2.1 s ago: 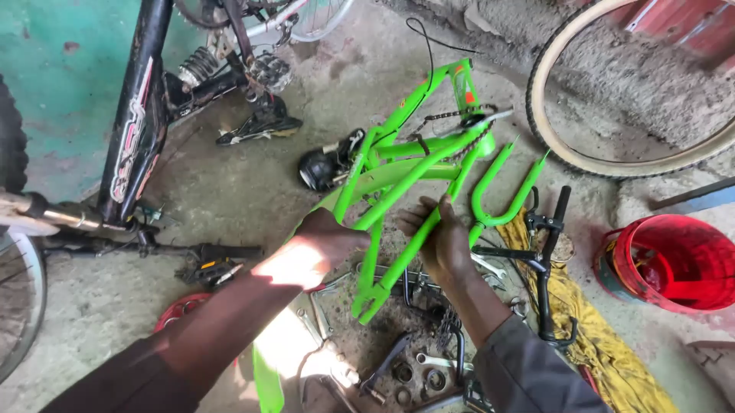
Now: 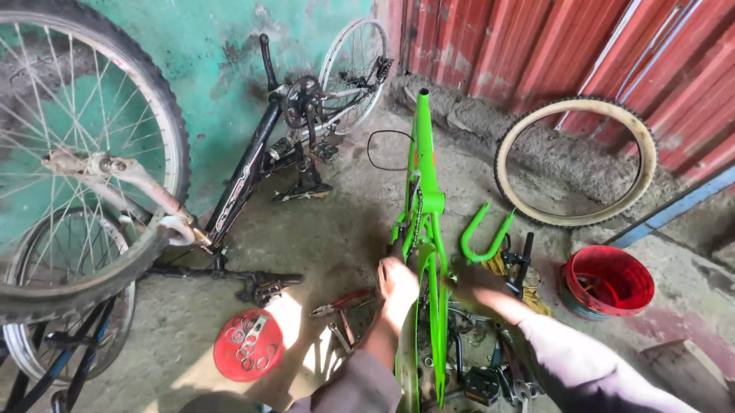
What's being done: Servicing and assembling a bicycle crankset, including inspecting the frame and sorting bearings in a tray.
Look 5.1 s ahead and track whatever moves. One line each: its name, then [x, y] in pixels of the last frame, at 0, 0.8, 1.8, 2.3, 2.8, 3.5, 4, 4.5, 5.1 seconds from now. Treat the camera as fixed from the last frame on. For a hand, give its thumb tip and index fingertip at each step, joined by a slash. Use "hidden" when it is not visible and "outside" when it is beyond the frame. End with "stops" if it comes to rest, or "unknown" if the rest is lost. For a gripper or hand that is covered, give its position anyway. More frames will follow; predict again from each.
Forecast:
green bicycle frame: [425, 229] [439, 229] [432, 247] [426, 245] [426, 230] [414, 225] [411, 228] [424, 229] [430, 245]
bicycle chain: [415, 218] [447, 208] [426, 237] [400, 219] [400, 219] [400, 219] [396, 214] [416, 234] [448, 267]
left hand: [389, 266]/[383, 259] [414, 263]/[407, 258] [412, 236]/[413, 230] [385, 212]/[397, 217] [406, 230]/[397, 226] [402, 227]/[392, 219] [386, 242]/[381, 242] [415, 228]/[400, 233] [477, 348]/[468, 373]
right hand: [441, 282]/[450, 282] [442, 231]/[447, 237] [453, 229]/[448, 241] [434, 233]/[433, 246] [454, 240]/[453, 250] [447, 191]/[443, 188] [430, 212]/[420, 228] [429, 217]/[431, 231] [449, 209]/[452, 222]

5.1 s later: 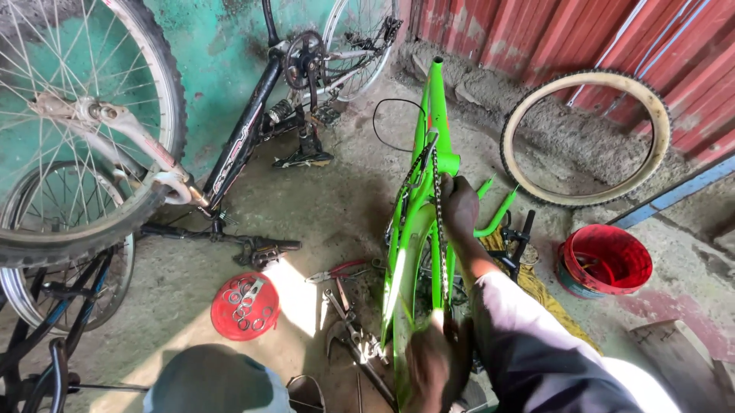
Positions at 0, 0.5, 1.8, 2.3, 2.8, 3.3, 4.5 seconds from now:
green bicycle frame: [425, 212] [427, 208] [430, 211] [427, 195] [409, 194] [410, 204] [401, 211]
bicycle chain: [441, 235] [423, 232] [397, 255] [415, 170] [394, 153] [390, 166] [382, 125]
left hand: [462, 314]/[451, 337] [401, 338]/[414, 351] [357, 321]/[371, 324] [422, 225]/[400, 228] [405, 201]/[392, 192] [386, 267]/[385, 251] [390, 232]/[378, 228]
right hand: [447, 176]/[450, 190] [450, 173]/[449, 186] [459, 169]/[456, 186] [446, 159]/[442, 174] [423, 161]/[422, 178] [419, 158]/[424, 174] [426, 206]/[433, 208]

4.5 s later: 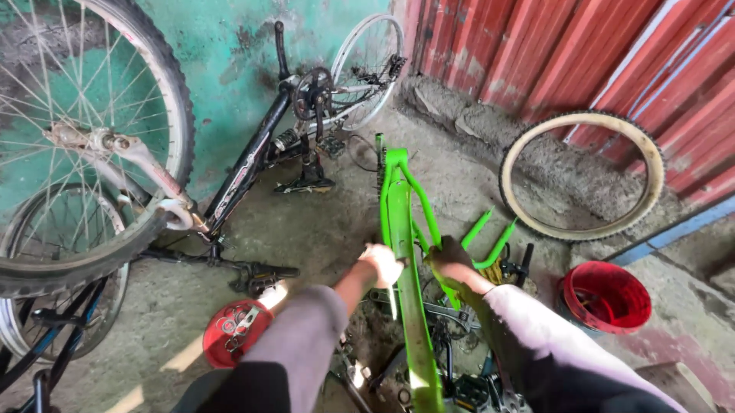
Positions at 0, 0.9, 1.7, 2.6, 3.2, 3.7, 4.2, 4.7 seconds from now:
green bicycle frame: [404, 247] [412, 252] [402, 245] [384, 243] [373, 238] [368, 239] [370, 243] [369, 245]
left hand: [392, 267]/[380, 263] [415, 260]/[393, 263] [397, 270]/[383, 279] [365, 268]/[365, 269] [365, 258]/[356, 268] [351, 252]/[346, 244] [362, 251]/[348, 257] [356, 250]/[349, 256]
right hand: [430, 245]/[437, 245] [430, 242]/[439, 252] [423, 272]/[421, 258] [409, 278]/[411, 278] [393, 246]/[411, 254] [422, 276]/[400, 257] [392, 237]/[416, 262] [396, 246]/[414, 257]

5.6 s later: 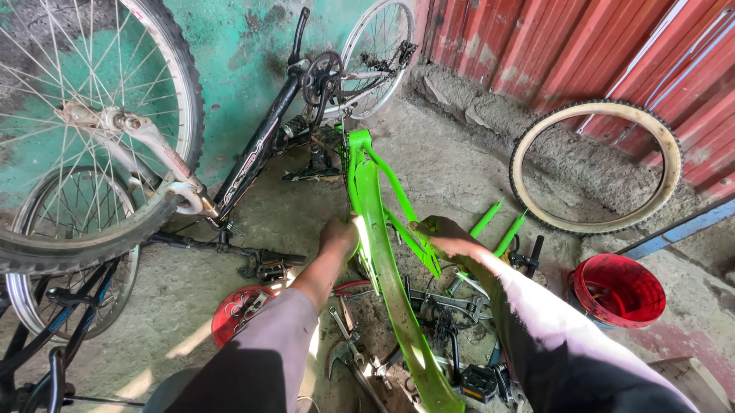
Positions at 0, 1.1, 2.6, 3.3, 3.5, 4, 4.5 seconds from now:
green bicycle frame: [376, 229] [373, 219] [382, 248] stops
left hand: [355, 213]/[353, 229] [365, 225]/[345, 209] [331, 227]/[324, 224] [332, 239]/[321, 247] [322, 237]/[313, 243] [311, 236]/[309, 241] [273, 268]/[267, 271]
right hand: [406, 224]/[419, 232] [383, 244]/[402, 250] [479, 244]/[483, 238] [469, 262]/[468, 259] [471, 262]/[470, 258] [424, 236]/[423, 231] [368, 289]/[371, 279]

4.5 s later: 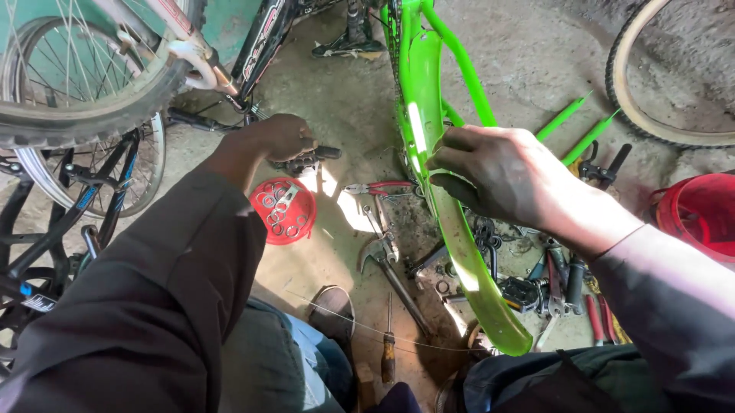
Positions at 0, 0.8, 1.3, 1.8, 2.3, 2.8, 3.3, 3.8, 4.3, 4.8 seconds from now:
red round tray of bearings: [281, 210] [281, 210] [281, 210] [281, 210] [281, 210] [281, 210] [283, 196] [332, 209] [328, 216] [328, 216]
left hand: [314, 143]/[307, 146] [330, 138]/[326, 146] [332, 140]/[325, 150] [325, 127]/[317, 131] [275, 188]/[260, 194] [312, 198]/[312, 196] [330, 208]/[317, 196] [340, 220]/[342, 221] [298, 220]/[295, 220] [306, 232]/[301, 239]
right hand: [438, 176]/[443, 163] [445, 195]/[445, 184] [447, 200]/[448, 189] [466, 238]/[460, 225] [474, 313]/[460, 313] [367, 265]/[359, 265] [348, 280]/[350, 284] [361, 268]/[364, 273] [366, 275]/[367, 277] [372, 278]/[372, 283]

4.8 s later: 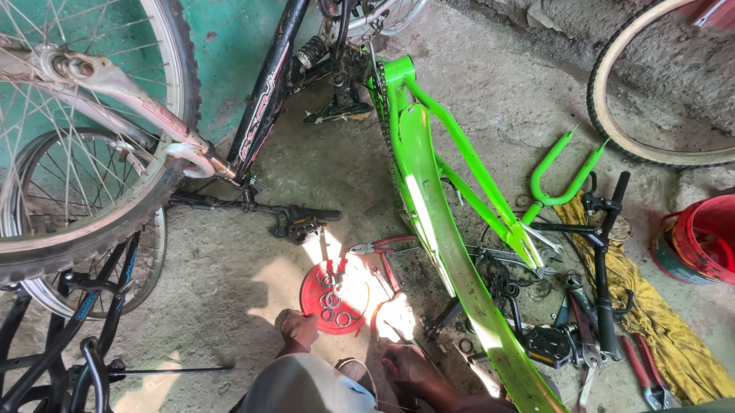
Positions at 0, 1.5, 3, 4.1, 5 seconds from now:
red round tray of bearings: [335, 296] [445, 284] [484, 222] [498, 234] [489, 230]
metal bearing ring: hidden hidden [501, 200] [541, 187] [508, 209]
left hand: [312, 315]/[308, 323] [355, 324]/[353, 307] [438, 206]/[458, 203] [458, 215]/[479, 210] [456, 212]/[478, 207]
right hand: [388, 364]/[389, 370] [495, 286]/[491, 301] [572, 170]/[568, 164] [537, 210]/[538, 188] [508, 266]/[486, 251]

